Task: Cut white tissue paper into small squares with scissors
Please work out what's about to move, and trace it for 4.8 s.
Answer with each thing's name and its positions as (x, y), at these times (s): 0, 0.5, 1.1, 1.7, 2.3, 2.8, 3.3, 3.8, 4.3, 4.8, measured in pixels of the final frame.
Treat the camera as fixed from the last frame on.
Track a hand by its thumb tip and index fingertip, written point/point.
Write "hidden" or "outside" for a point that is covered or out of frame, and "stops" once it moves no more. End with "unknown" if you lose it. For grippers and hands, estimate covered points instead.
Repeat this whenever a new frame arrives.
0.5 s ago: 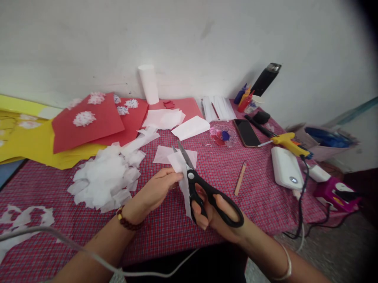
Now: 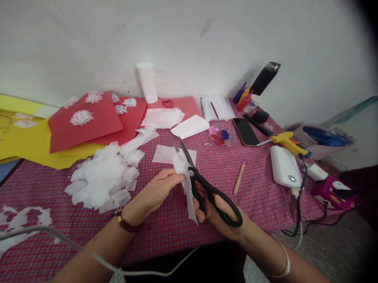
black-handled scissors: (201, 185) (201, 185) (201, 185) (197, 189) (197, 187) (224, 180) (235, 169) (208, 178) (222, 173) (222, 173)
white tissue strip: (186, 182) (186, 184) (188, 187) (182, 186) (183, 185) (137, 140) (120, 134) stops
white tissue strip: (169, 155) (169, 155) (169, 155) (169, 155) (169, 155) (169, 155) (173, 154) (161, 152) (165, 154) (176, 164)
left hand: (188, 176)/(192, 183) (188, 170)/(190, 184) (189, 171)/(192, 182) (179, 162)/(179, 166) (178, 161)/(176, 171) (147, 129)/(142, 137) (185, 168)/(187, 166) (166, 142)/(167, 134) (164, 148)/(160, 142) (162, 161)/(162, 157)
right hand: (215, 196)/(190, 186) (212, 198)/(189, 182) (212, 199)/(195, 185) (214, 195)/(189, 192) (211, 196)/(189, 194) (236, 190)/(213, 184) (239, 183)/(220, 176) (211, 192)/(205, 175) (184, 173)/(174, 163) (192, 161)/(191, 159)

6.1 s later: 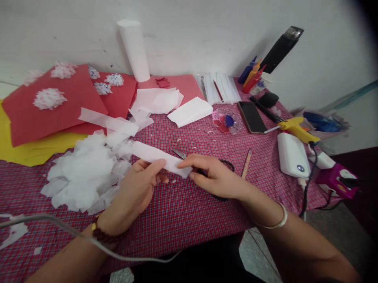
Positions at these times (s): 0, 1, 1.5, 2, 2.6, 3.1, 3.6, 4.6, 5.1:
black-handled scissors: (207, 167) (218, 245) (214, 215) (213, 204) (211, 203) (210, 203) (211, 200) (206, 200) (205, 201)
white tissue strip: (162, 160) (133, 145) (137, 146) (144, 149) (156, 157) (157, 158) (159, 156) (163, 159) (165, 167)
left hand: (167, 160)/(165, 161) (135, 141)/(127, 142) (138, 143)/(132, 145) (153, 155)/(145, 156) (165, 161)/(161, 156) (169, 162)/(167, 151) (167, 161)/(168, 149) (176, 178)/(183, 161) (164, 157)/(169, 170)
right hand: (194, 174)/(178, 168) (251, 273)/(201, 214) (252, 230)/(204, 223) (242, 212)/(203, 214) (233, 211)/(201, 214) (232, 207)/(193, 210) (230, 203)/(202, 213) (220, 208)/(194, 206) (224, 206)/(194, 212)

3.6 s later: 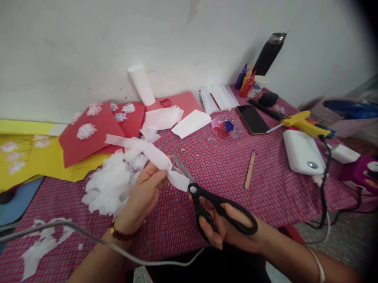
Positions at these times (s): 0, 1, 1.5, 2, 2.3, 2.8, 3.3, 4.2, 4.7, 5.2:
black-handled scissors: (206, 199) (201, 198) (201, 200) (203, 195) (199, 195) (209, 183) (219, 182) (225, 189) (229, 191) (243, 225)
white tissue strip: (166, 166) (168, 168) (171, 175) (177, 176) (176, 175) (165, 155) (198, 169) (196, 169) (192, 176) (207, 209)
left hand: (170, 168)/(170, 159) (178, 182)/(183, 167) (168, 166)/(173, 176) (175, 178)/(179, 184) (175, 177)/(177, 184) (126, 143)/(132, 147) (190, 168)/(190, 152) (196, 156)/(192, 142) (195, 158)/(190, 174) (221, 205)/(212, 215)
right hand: (225, 202)/(203, 213) (214, 206)/(195, 206) (219, 204)/(196, 212) (219, 197)/(197, 205) (211, 196)/(192, 204) (224, 185)/(202, 188) (238, 189)/(211, 190) (247, 190)/(214, 198) (253, 198)/(215, 197) (264, 276)/(220, 213)

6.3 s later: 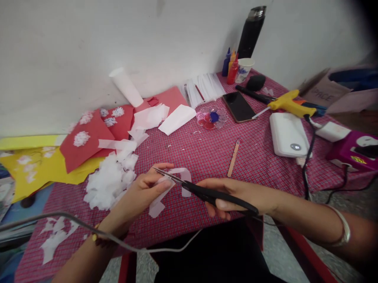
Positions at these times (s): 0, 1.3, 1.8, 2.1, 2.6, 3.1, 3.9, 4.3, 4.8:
black-handled scissors: (200, 191) (186, 190) (186, 190) (191, 174) (205, 150) (206, 155) stops
white tissue sheet with a small hole: (151, 117) (153, 116) (154, 115) (139, 96) (169, 134) (173, 144) (191, 140) (195, 175) (196, 199)
white tissue sheet with a notched edge: hidden hidden hidden hidden (178, 151) (149, 162) (162, 140) (168, 130) (168, 130)
left hand: (173, 181)/(174, 189) (148, 128)/(149, 122) (150, 117)/(141, 123) (134, 98)/(130, 109) (157, 126)/(159, 123) (153, 123)/(151, 134) (179, 132)/(179, 134) (161, 187)/(167, 190) (177, 233)/(180, 211)
right hand: (213, 209)/(192, 196) (201, 193)/(187, 187) (200, 194)/(187, 186) (206, 178)/(194, 171) (202, 148)/(194, 125) (181, 133)/(183, 131) (198, 123)/(200, 127) (215, 177)/(221, 177) (236, 204)/(230, 201)

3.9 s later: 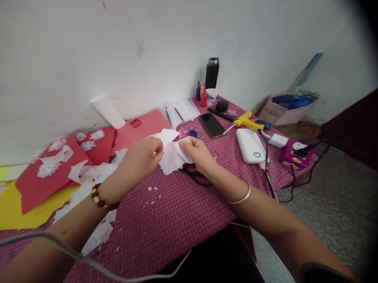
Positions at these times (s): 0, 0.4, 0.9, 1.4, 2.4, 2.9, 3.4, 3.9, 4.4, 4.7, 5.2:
white tissue sheet with a small hole: (174, 157) (181, 192) (183, 217) (181, 215) (182, 217) (180, 221) (185, 241) (181, 238) (162, 251) (164, 257) (173, 261)
white tissue sheet with a notched edge: (145, 162) (151, 152) stops
left hand: (162, 151)/(162, 154) (146, 210)/(153, 213) (166, 262)/(167, 234) (171, 265)/(184, 261) (171, 266)/(175, 249) (156, 264)/(162, 258) (161, 281)/(172, 266) (157, 277)/(164, 272) (132, 243)/(139, 240) outside/(144, 254) outside/(147, 241)
right hand: (178, 142)/(181, 146) (198, 190)/(203, 190) (219, 214)/(214, 212) (229, 218)/(215, 211) (217, 228)/(196, 211) (213, 219)/(209, 222) (216, 249)/(214, 252) (212, 231)/(210, 232) (195, 237)/(187, 228) (195, 257)/(191, 230) outside/(198, 232)

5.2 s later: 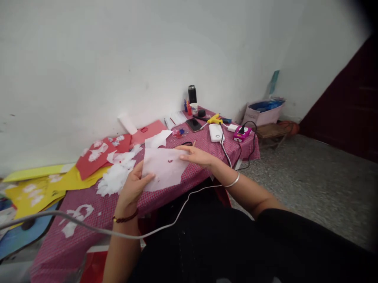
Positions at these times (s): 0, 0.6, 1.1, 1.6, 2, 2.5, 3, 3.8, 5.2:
white tissue sheet with a small hole: (164, 168) (153, 168) (154, 153) (154, 160) (151, 169) (161, 168) (160, 173) (165, 180) (167, 178)
left hand: (157, 174)/(153, 157) (145, 168)/(149, 153) (140, 150)/(139, 150) (147, 155)/(149, 152) (151, 160)/(147, 160) (145, 167)/(155, 166) (136, 165)/(149, 167) (158, 183)/(158, 182) (141, 184)/(161, 177)
right hand: (178, 157)/(173, 152) (161, 152)/(165, 151) (165, 142)/(167, 142) (160, 146)/(161, 152) (158, 167)/(155, 164) (163, 157)/(164, 156) (169, 163)/(171, 164) (170, 171)/(170, 169) (174, 162)/(173, 161)

